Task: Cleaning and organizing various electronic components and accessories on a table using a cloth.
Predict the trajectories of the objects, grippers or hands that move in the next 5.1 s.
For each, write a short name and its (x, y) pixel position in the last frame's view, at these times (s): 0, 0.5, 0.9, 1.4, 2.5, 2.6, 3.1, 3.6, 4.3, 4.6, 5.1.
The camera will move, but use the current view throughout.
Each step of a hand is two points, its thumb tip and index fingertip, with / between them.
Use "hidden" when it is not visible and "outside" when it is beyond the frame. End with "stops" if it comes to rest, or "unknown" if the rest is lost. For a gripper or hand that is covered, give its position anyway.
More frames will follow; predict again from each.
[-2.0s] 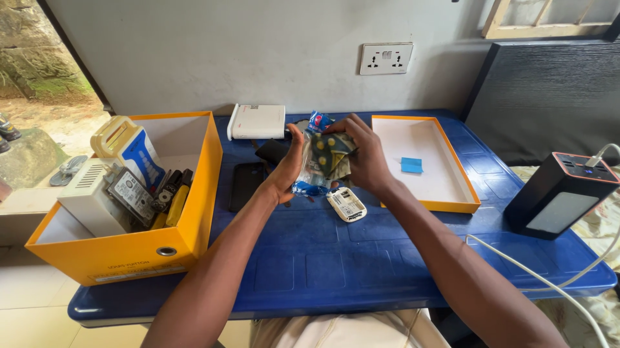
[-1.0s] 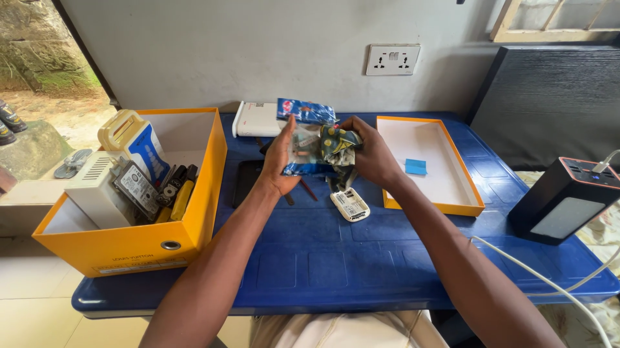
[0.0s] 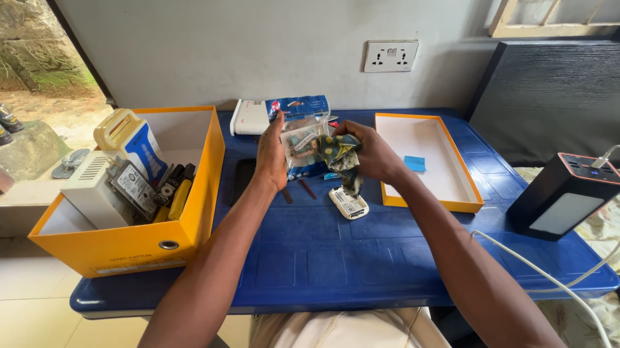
white socket in blue and clear plastic packet: (303, 141) (313, 153) (322, 159) (324, 170) (320, 163) (319, 159) (329, 169) (324, 176) (326, 163) (328, 167) (328, 162)
dark green cloth with yellow dots: (339, 155) (326, 156) (348, 137) (331, 151) (313, 163) (310, 158) (337, 130) (324, 142) (357, 115) (340, 138) (356, 124)
left hand: (277, 112)/(297, 115) (301, 124)/(312, 140) (309, 127)/(324, 133) (302, 130)/(333, 139) (323, 153)/(328, 142) (303, 140)/(322, 140) (337, 157)/(341, 150) (323, 155)/(332, 148) (318, 139)/(324, 139) (319, 136)/(329, 136) (317, 133)/(328, 130)
right hand: (331, 159)/(334, 142) (340, 158)/(325, 136) (347, 139)/(350, 118) (335, 151)/(327, 128) (321, 180)/(302, 146) (319, 173)/(300, 141) (353, 137)/(339, 112) (325, 160)/(308, 140) (347, 124)/(346, 107) (338, 144)/(331, 125) (358, 134)/(353, 113)

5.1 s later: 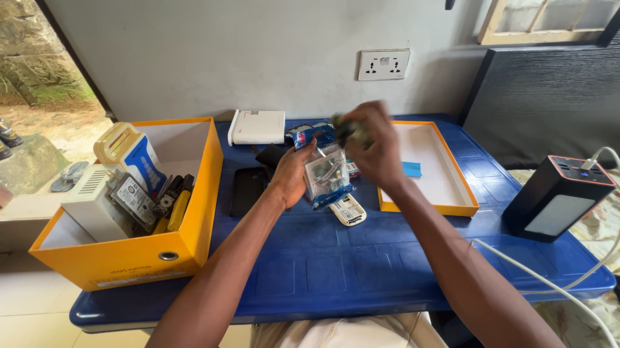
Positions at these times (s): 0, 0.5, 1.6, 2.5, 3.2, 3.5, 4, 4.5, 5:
white socket in blue and clear plastic packet: (324, 168) (324, 169) (322, 167) (315, 171) (312, 167) (304, 158) (299, 157) (290, 149) (294, 152)
dark green cloth with yellow dots: (350, 130) (346, 138) (341, 142) (320, 158) (329, 150) (348, 139) (331, 151) (346, 178) (355, 183)
left hand: (312, 141)/(324, 137) (310, 135)/(326, 136) (296, 128)/(318, 116) (302, 130)/(319, 117) (314, 142)/(315, 141) (294, 129)/(297, 132) (290, 126)/(294, 129) (273, 120)/(276, 121) (294, 132)/(291, 129)
right hand: (352, 140)/(347, 120) (343, 143)/(337, 129) (345, 147)/(334, 129) (323, 165)/(313, 155) (331, 155)/(322, 143) (347, 145)/(342, 132) (331, 159)/(323, 145) (324, 159)/(330, 158) (332, 173)/(334, 171)

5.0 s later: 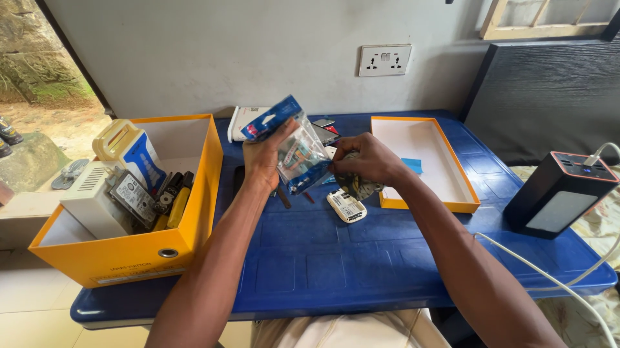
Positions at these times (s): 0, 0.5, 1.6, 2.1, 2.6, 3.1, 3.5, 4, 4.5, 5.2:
white socket in blue and clear plastic packet: (295, 149) (298, 152) (316, 170) (307, 156) (311, 151) (311, 160) (290, 136) (296, 140) (292, 137) (296, 142)
dark green cloth with yellow dots: (356, 181) (365, 179) (335, 142) (345, 140) (321, 162) (328, 154) (306, 174) (331, 159) (313, 170) (349, 137)
left hand: (295, 128)/(292, 126) (289, 123)/(289, 121) (312, 136)/(318, 141) (287, 122)/(298, 129) (299, 125)/(316, 110) (298, 125)/(315, 111) (256, 113)/(272, 96) (255, 113)/(277, 99) (259, 115)/(282, 113) (258, 115)/(279, 112)
right hand: (333, 170)/(335, 168) (334, 167)/(339, 167) (329, 149)/(327, 134) (339, 144)/(338, 131) (309, 169)/(307, 155) (319, 159)/(317, 145) (304, 188)/(298, 171) (331, 165)/(322, 157) (315, 177)/(313, 162) (345, 144)/(350, 130)

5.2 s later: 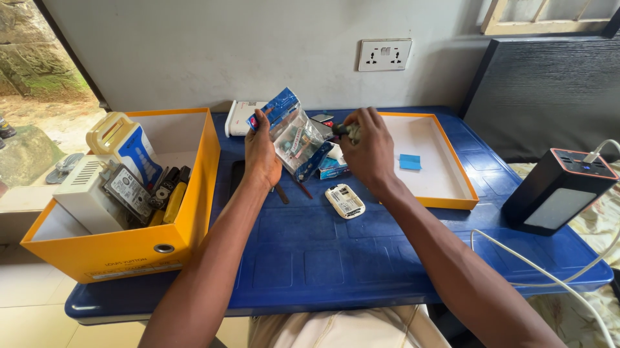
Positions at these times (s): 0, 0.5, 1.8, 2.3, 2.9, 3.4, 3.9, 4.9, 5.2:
white socket in blue and clear plastic packet: (294, 137) (290, 134) (292, 145) (300, 137) (316, 159) (326, 180) (329, 163) (339, 152) (332, 150)
dark green cloth with yellow dots: (349, 132) (302, 175) (332, 156) (311, 154) (322, 149) (330, 147) (354, 124) (326, 107) (366, 109)
left hand: (257, 109)/(277, 107) (257, 114)/(278, 116) (261, 113)/(282, 114) (277, 114)/(303, 105) (294, 116)/(324, 109) (301, 125)/(334, 131) (308, 124)/(333, 125) (310, 123)/(320, 126) (293, 115)/(315, 101)
right hand: (345, 139)/(350, 125) (295, 184)/(291, 167) (329, 156)/(326, 145) (297, 160)/(300, 144) (309, 151)/(311, 137) (315, 147)/(318, 134) (350, 122)/(349, 111) (350, 121)/(341, 118) (362, 109)/(364, 99)

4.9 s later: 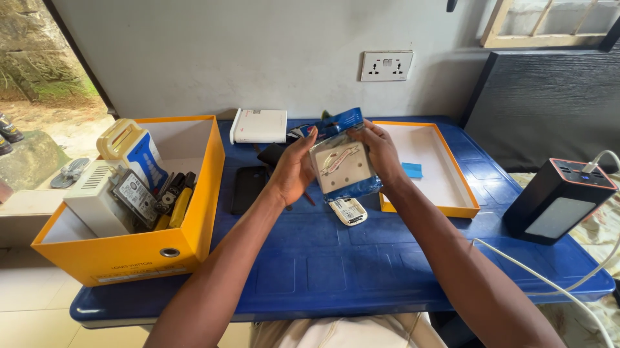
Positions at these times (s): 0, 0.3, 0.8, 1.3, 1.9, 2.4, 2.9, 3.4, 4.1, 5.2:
white socket in blue and clear plastic packet: (341, 160) (334, 158) (326, 160) (327, 169) (328, 166) (321, 168) (327, 164) (318, 167) (316, 170) (322, 144)
dark green cloth with yellow dots: (328, 116) (367, 119) (320, 148) (333, 146) (351, 136) (321, 157) (361, 137) (316, 156) (314, 155) (360, 173)
left hand: (313, 131)/(322, 134) (297, 124)/(318, 110) (301, 127)/(323, 113) (302, 129)/(321, 117) (298, 125)/(319, 111) (305, 129)/(322, 115) (294, 125)/(313, 110) (300, 126)/(316, 113) (300, 126)/(315, 113) (307, 133)/(328, 138)
right hand: (352, 130)/(342, 127) (363, 118)/(365, 109) (315, 158)/(312, 141) (336, 147)/(330, 133) (350, 140)/(346, 127) (317, 159)/(313, 147) (358, 140)/(355, 129) (318, 166)/(310, 154) (317, 165)/(310, 153) (341, 136)/(339, 137)

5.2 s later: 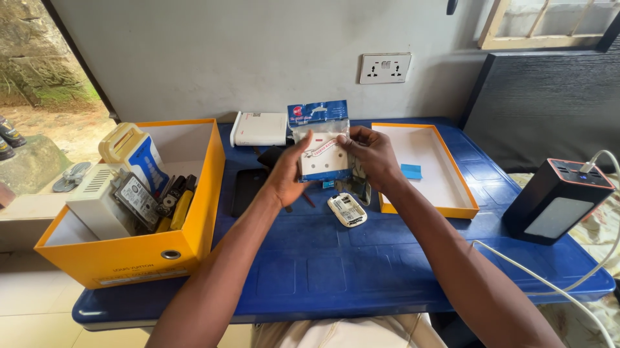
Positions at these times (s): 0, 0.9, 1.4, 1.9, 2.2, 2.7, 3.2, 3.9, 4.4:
white socket in blue and clear plastic packet: (321, 145) (297, 134) (307, 137) (321, 150) (295, 140) (318, 149) (305, 145) (288, 142) (292, 145)
dark green cloth with yellow dots: (359, 174) (302, 162) (303, 166) (323, 151) (302, 174) (331, 145) (330, 147) (302, 182) (330, 155)
left hand: (306, 135)/(327, 139) (265, 123)/(304, 126) (279, 130)/(313, 136) (299, 137)/(319, 142) (266, 123)/(304, 127) (308, 136)/(325, 143) (292, 130)/(309, 134) (270, 132)/(290, 132) (270, 135)/(291, 134)
right hand: (340, 137)/(338, 139) (308, 175)/(292, 155) (308, 169)/(298, 148) (323, 152)/(315, 130) (306, 172)/(294, 154) (330, 149)/(323, 127) (329, 153)/(323, 133) (299, 182)/(291, 161) (326, 154)/(321, 136)

